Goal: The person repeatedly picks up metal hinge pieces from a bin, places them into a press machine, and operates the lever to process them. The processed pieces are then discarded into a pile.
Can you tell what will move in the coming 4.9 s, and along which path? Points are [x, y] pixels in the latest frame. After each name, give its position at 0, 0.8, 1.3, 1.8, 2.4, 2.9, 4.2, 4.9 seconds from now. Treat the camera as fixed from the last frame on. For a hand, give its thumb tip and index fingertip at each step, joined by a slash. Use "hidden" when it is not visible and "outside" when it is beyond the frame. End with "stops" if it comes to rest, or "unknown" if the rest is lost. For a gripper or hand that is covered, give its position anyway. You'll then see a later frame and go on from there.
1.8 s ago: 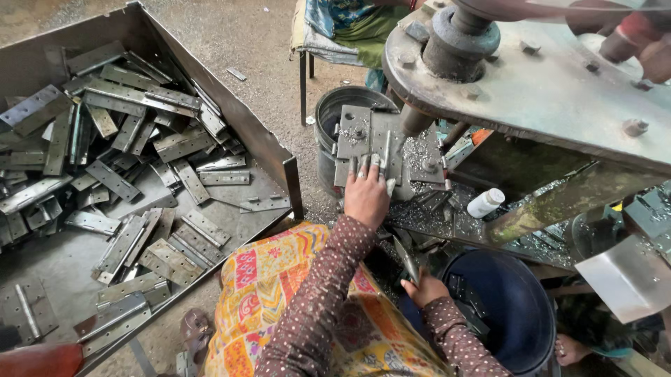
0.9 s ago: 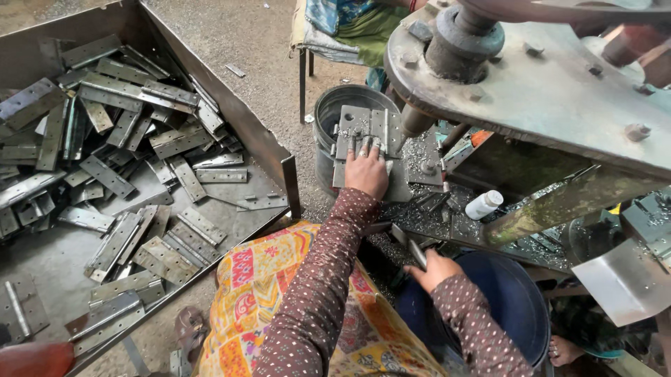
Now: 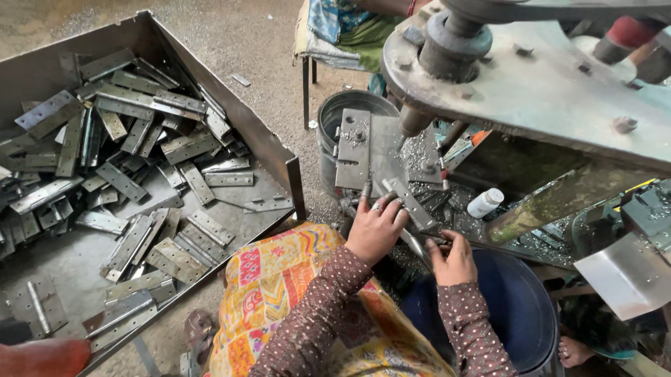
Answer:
metal press lever handle: [416, 247] [418, 240] [412, 244] [410, 247] [410, 253] [410, 250] [406, 248] [417, 233]
steel hinge: [409, 205] [393, 167] [390, 161] [390, 154] [390, 147] [391, 136] [388, 123] [386, 120]
left hand: [401, 216]/[402, 207] [396, 186]/[384, 175] [394, 187]/[386, 176] [381, 188]/[378, 179] [383, 179]/[380, 170] [390, 171]/[387, 165] [388, 161]/[385, 159] [138, 229]/[128, 215]
right hand: [429, 241]/[444, 232] [416, 248]/[432, 239] [410, 267]/[427, 258] [405, 272]/[420, 261] [406, 274]/[423, 262] [407, 272]/[428, 256] [405, 266]/[423, 257] [409, 254]/[428, 250]

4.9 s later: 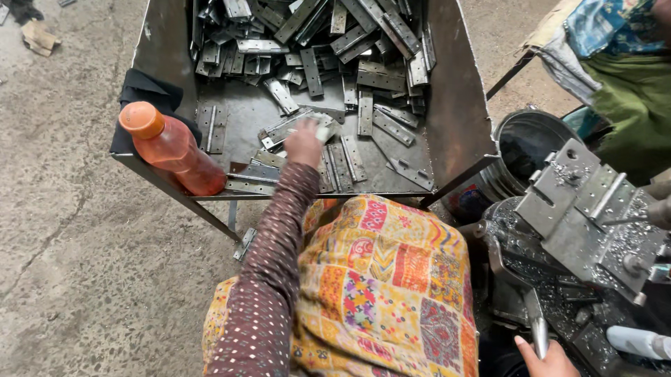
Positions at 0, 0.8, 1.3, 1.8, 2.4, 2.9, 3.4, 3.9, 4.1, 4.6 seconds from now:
metal press lever handle: [537, 323] [540, 328] [539, 333] [531, 323] [531, 322] [517, 325] [528, 327] [505, 327] [527, 323] [523, 323]
steel hinge: [287, 130] [296, 131] [292, 128] [346, 153] [567, 259] [581, 235] [578, 232] [586, 227] [598, 215] [605, 211]
left hand: [314, 136]/[315, 120] [305, 125]/[303, 121] [290, 120]/[291, 122] [341, 153]/[346, 136] [577, 286]/[570, 251] [580, 257]/[572, 240] [564, 252]/[559, 242] [564, 255]/[565, 244] [575, 246]/[571, 240] [585, 243]/[579, 234]
right hand: [512, 335]/[534, 346] [502, 323]/[523, 337] [503, 334]/[522, 346] [516, 337]/[531, 349] [509, 340]/[539, 349] [502, 340]/[523, 353] [507, 341]/[531, 353] [487, 343]/[511, 349] [504, 339]/[530, 353] [509, 340]/[531, 349]

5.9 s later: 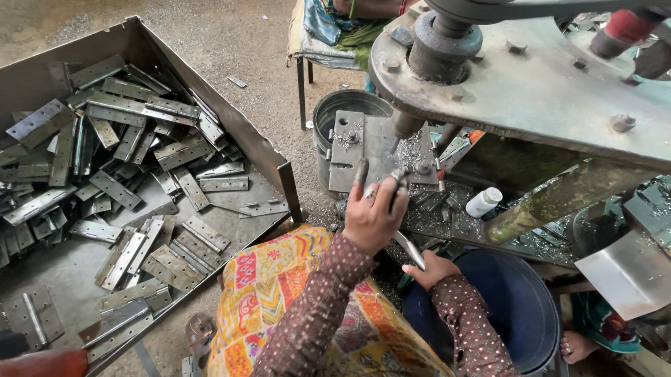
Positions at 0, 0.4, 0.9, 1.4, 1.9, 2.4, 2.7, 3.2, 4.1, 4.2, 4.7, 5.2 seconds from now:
metal press lever handle: [410, 250] [410, 246] [411, 249] [409, 258] [412, 245] [412, 248] [408, 254] [406, 257] [409, 246] [411, 243] [407, 256] [404, 264]
steel hinge: [392, 186] [366, 167] [381, 172] [384, 170] [383, 165] [384, 165] [382, 155] [380, 153] [381, 145] [383, 143] [382, 146] [380, 138]
left hand: [401, 193]/[401, 186] [368, 183]/[352, 171] [381, 199]/[374, 185] [382, 193]/[377, 184] [383, 195]/[377, 185] [377, 190]/[374, 183] [377, 179]/[374, 173] [376, 183]/[373, 177] [381, 180]/[379, 175] [381, 180]/[379, 175] [382, 188]/[379, 183] [378, 174]/[375, 173]
right hand: [404, 268]/[425, 265] [404, 267]/[426, 266] [405, 272]/[424, 260] [408, 278]/[427, 274] [409, 268]/[427, 259] [412, 270]/[429, 259] [407, 273]/[426, 266] [406, 278]/[423, 268] [406, 270]/[428, 260] [407, 265]/[430, 256] [402, 279]/[416, 264] [404, 284]/[421, 271]

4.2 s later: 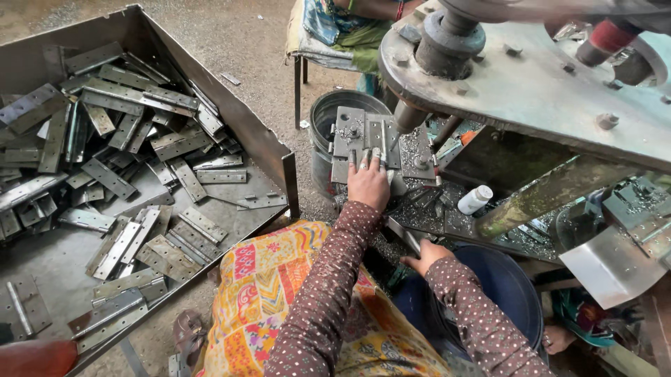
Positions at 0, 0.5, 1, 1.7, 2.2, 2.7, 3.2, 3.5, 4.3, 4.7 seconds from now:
metal press lever handle: [407, 239] [402, 252] [398, 260] [413, 241] [415, 240] [408, 246] [406, 246] [407, 245] [400, 257] [401, 248]
steel hinge with rusty leaf: [192, 243] [192, 243] [192, 243] [192, 243] [180, 243] [237, 187] [384, 185] [387, 178] [381, 167] [380, 152]
left hand: [381, 176]/[378, 171] [382, 183]/[379, 179] [378, 170]/[375, 169] [193, 235]/[183, 228] [180, 246]/[167, 238] [238, 205]/[219, 189] [377, 211]/[372, 185] [397, 206]/[380, 189] [377, 199]/[371, 188] [376, 179]/[372, 174]
right hand: [403, 260]/[424, 252] [397, 274]/[411, 260] [397, 280]/[414, 268] [408, 260]/[427, 254] [410, 261]/[431, 260] [406, 264]/[422, 263] [402, 269]/[423, 266] [401, 264]/[424, 258] [398, 278]/[414, 274] [400, 268]/[419, 260]

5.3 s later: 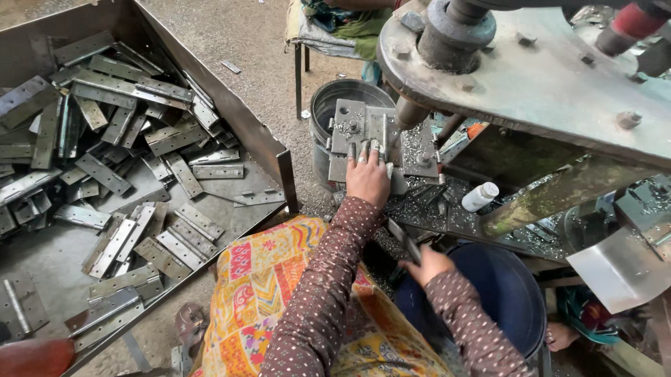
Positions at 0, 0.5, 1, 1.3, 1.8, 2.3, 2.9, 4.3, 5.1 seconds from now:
steel hinge with rusty leaf: [384, 137] [384, 131] [383, 128] [396, 184] [376, 170] [389, 173] [385, 160] [385, 141] [385, 121]
left hand: [381, 169]/[378, 167] [378, 168]/[375, 167] [377, 161]/[374, 163] [388, 215]/[389, 197] [403, 176]/[399, 173] [390, 196]/[378, 174] [385, 182]/[378, 175] [387, 175]/[382, 173] [293, 193]/[286, 178]
right hand: [403, 265]/[422, 257] [403, 262]/[425, 258] [401, 266]/[419, 260] [415, 242]/[430, 239] [417, 247]/[432, 240] [413, 250]/[425, 241] [399, 276]/[415, 263] [403, 271]/[422, 260] [415, 260]/[431, 259]

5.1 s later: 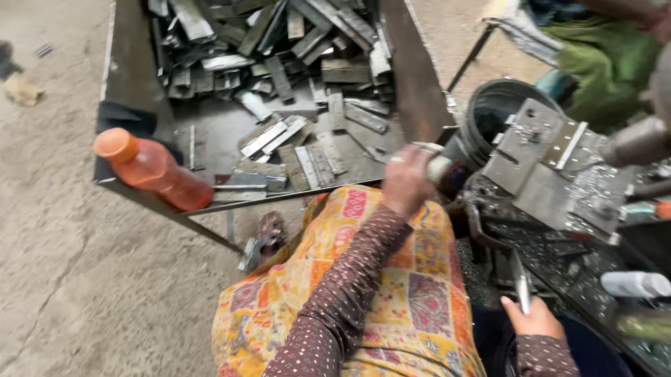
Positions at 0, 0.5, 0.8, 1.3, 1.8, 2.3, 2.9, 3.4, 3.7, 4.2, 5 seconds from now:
metal press lever handle: [521, 283] [520, 283] [518, 283] [510, 284] [514, 280] [507, 280] [514, 282] [501, 279] [491, 287] [509, 277] [487, 289]
steel hinge: [291, 168] [282, 165] [289, 161] [494, 140] [549, 210] [559, 189] [560, 179] [553, 174] [559, 172] [570, 158] [572, 148]
left hand: [429, 171]/[429, 154] [296, 169]/[286, 156] [298, 168]/[289, 158] [475, 174]/[484, 150] [522, 240]/[518, 222] [531, 215]/[530, 199] [528, 207]/[527, 197] [532, 202]/[524, 197] [528, 202]/[526, 196] [541, 196]/[533, 194] [539, 178]/[532, 178]
right hand: [506, 301]/[522, 311] [504, 301]/[522, 311] [502, 300]/[520, 309] [498, 299]/[519, 309] [494, 296]/[523, 305] [497, 300]/[518, 304] [495, 300]/[520, 310] [490, 299]/[514, 305] [481, 301]/[506, 300] [491, 298]/[514, 305] [476, 301]/[500, 304]

